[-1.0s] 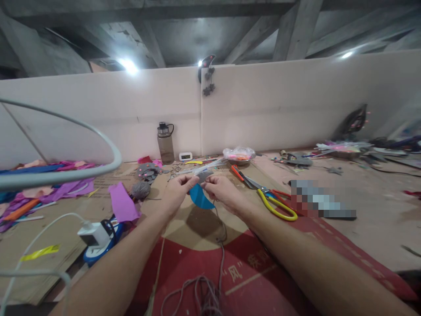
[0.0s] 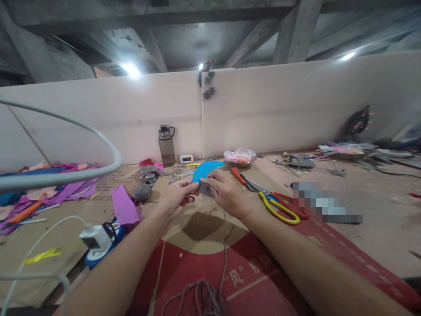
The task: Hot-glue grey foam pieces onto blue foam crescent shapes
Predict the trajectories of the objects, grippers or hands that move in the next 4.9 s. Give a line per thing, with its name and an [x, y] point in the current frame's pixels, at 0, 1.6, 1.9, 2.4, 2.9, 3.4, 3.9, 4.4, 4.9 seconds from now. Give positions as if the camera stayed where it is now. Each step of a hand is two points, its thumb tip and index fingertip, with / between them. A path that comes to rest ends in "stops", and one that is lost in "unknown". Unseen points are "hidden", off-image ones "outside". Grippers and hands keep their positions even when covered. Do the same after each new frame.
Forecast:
blue foam crescent with grey wrapped end: [204, 173] [207, 171] [199, 168] [165, 155] [189, 161] [184, 164] [194, 169] stops
blue hot glue gun: hidden hidden hidden [223, 191] [221, 188] [222, 172] [217, 174] stops
grey yarn strand: [221, 279] [222, 279] [222, 278] [208, 280] stops
left hand: [200, 184]/[198, 187] [199, 182]/[197, 180] [189, 176]/[186, 176] [161, 166]/[160, 165] [180, 170]/[180, 169] [178, 173]/[178, 172] [189, 177]/[189, 177] stops
right hand: [208, 184]/[200, 183] [207, 179]/[207, 183] [205, 179]/[201, 184] [201, 216]/[203, 223] [221, 195]/[225, 197] [224, 187]/[219, 180] [216, 186]/[213, 179] stops

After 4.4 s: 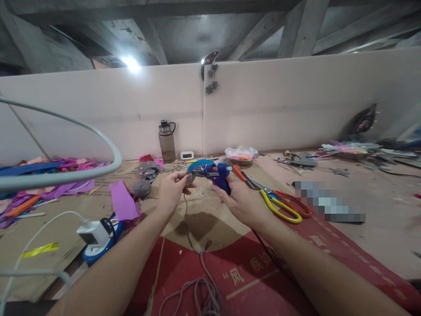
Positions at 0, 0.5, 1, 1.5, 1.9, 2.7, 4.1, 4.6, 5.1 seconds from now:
blue foam crescent with grey wrapped end: [197, 166] [196, 166] [196, 164] [194, 163] [193, 161] [194, 162] [207, 167] stops
blue hot glue gun: [218, 173] [218, 173] [219, 171] [221, 171] [222, 170] [224, 176] [239, 186] stops
grey yarn strand: [209, 276] [209, 277] [209, 277] [208, 277] [209, 276] [208, 276] [217, 280] stops
left hand: [192, 174]/[192, 175] [192, 174]/[191, 176] [191, 173]/[190, 174] [189, 172]/[189, 173] [187, 172]/[187, 171] [185, 171]/[185, 170] [198, 175]/[195, 175] stops
right hand: [215, 185]/[212, 179] [216, 185]/[212, 176] [218, 185]/[213, 175] [219, 184]/[214, 176] [219, 183]/[216, 176] [221, 183]/[221, 184] [207, 173]/[207, 178] [207, 174]/[205, 179] [204, 174]/[203, 181]

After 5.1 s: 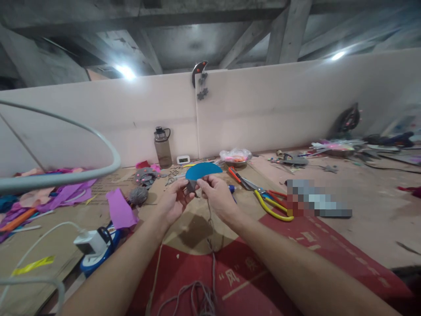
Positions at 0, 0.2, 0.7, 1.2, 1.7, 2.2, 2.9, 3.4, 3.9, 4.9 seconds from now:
blue foam crescent with grey wrapped end: [201, 171] [206, 168] [203, 170] [192, 189] [188, 188] [183, 186] [194, 187] [193, 188] [182, 180] [178, 183]
blue hot glue gun: [231, 188] [231, 188] [231, 188] [231, 188] [231, 188] [231, 188] [231, 188] [231, 188] [231, 188] [212, 174]
left hand: [190, 181]/[189, 179] [195, 181]/[195, 178] [191, 179]/[191, 180] [191, 178]/[195, 186] [194, 186]/[193, 183] [190, 183]/[189, 183] [201, 191]/[200, 192] [201, 195]/[202, 196] [188, 182]/[186, 182] [185, 184]/[183, 185]
right hand: [198, 179]/[198, 185] [203, 175]/[205, 180] [200, 178]/[203, 183] [200, 191]/[198, 190] [198, 189]/[192, 188] [200, 186]/[196, 179] [203, 178]/[205, 184] [200, 184]/[205, 189] [225, 178]/[235, 187] [211, 186]/[209, 183]

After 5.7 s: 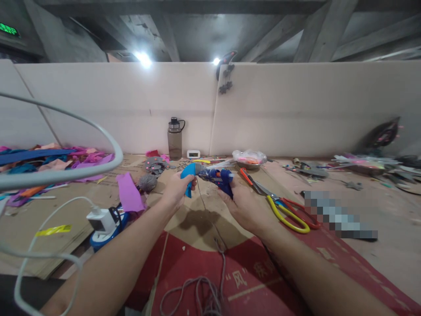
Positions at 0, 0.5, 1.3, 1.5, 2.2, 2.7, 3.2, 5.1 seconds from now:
blue hot glue gun: [221, 176] [222, 176] [225, 174] [226, 174] [228, 171] [229, 171] [229, 171] hidden
right hand: [221, 188]/[218, 180] [222, 187]/[219, 177] [224, 184]/[220, 173] stops

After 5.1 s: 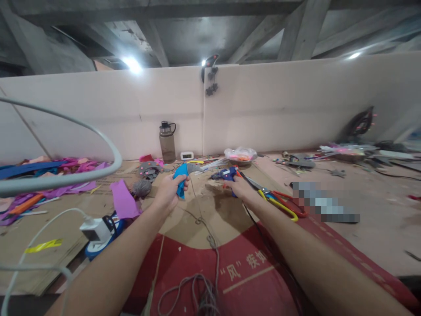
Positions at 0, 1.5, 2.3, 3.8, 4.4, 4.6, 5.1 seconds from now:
blue foam crescent with grey wrapped end: [181, 176] [195, 181] [197, 181] stops
left hand: [188, 176]/[186, 177] [197, 187]/[198, 189] [198, 189]/[200, 191] [204, 186]/[198, 189] stops

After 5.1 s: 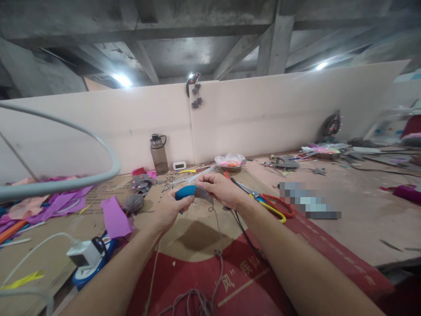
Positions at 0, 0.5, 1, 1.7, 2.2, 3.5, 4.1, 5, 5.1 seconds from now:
blue foam crescent with grey wrapped end: [189, 191] [185, 187] [182, 187] [194, 180] [189, 174] [196, 176] [195, 175] [154, 164] [156, 164]
grey yarn strand: [215, 287] [218, 278] [207, 279] [210, 283] [210, 287] [211, 290] [211, 290] [234, 283] [233, 289]
left hand: [194, 197]/[190, 198] [190, 192]/[186, 194] [190, 190]/[188, 193] [177, 179]/[187, 192] [185, 187]/[184, 194] [189, 189]/[189, 190] [186, 188]/[185, 188] [150, 177]/[149, 178] [151, 177]/[150, 179]
right hand: [195, 182]/[196, 188] [196, 178]/[194, 182] [192, 185]/[191, 187] [196, 193]/[191, 190] [198, 197]/[185, 189] [198, 183]/[199, 188] [196, 186]/[196, 190] [220, 168]/[219, 171] [201, 193]/[200, 197]

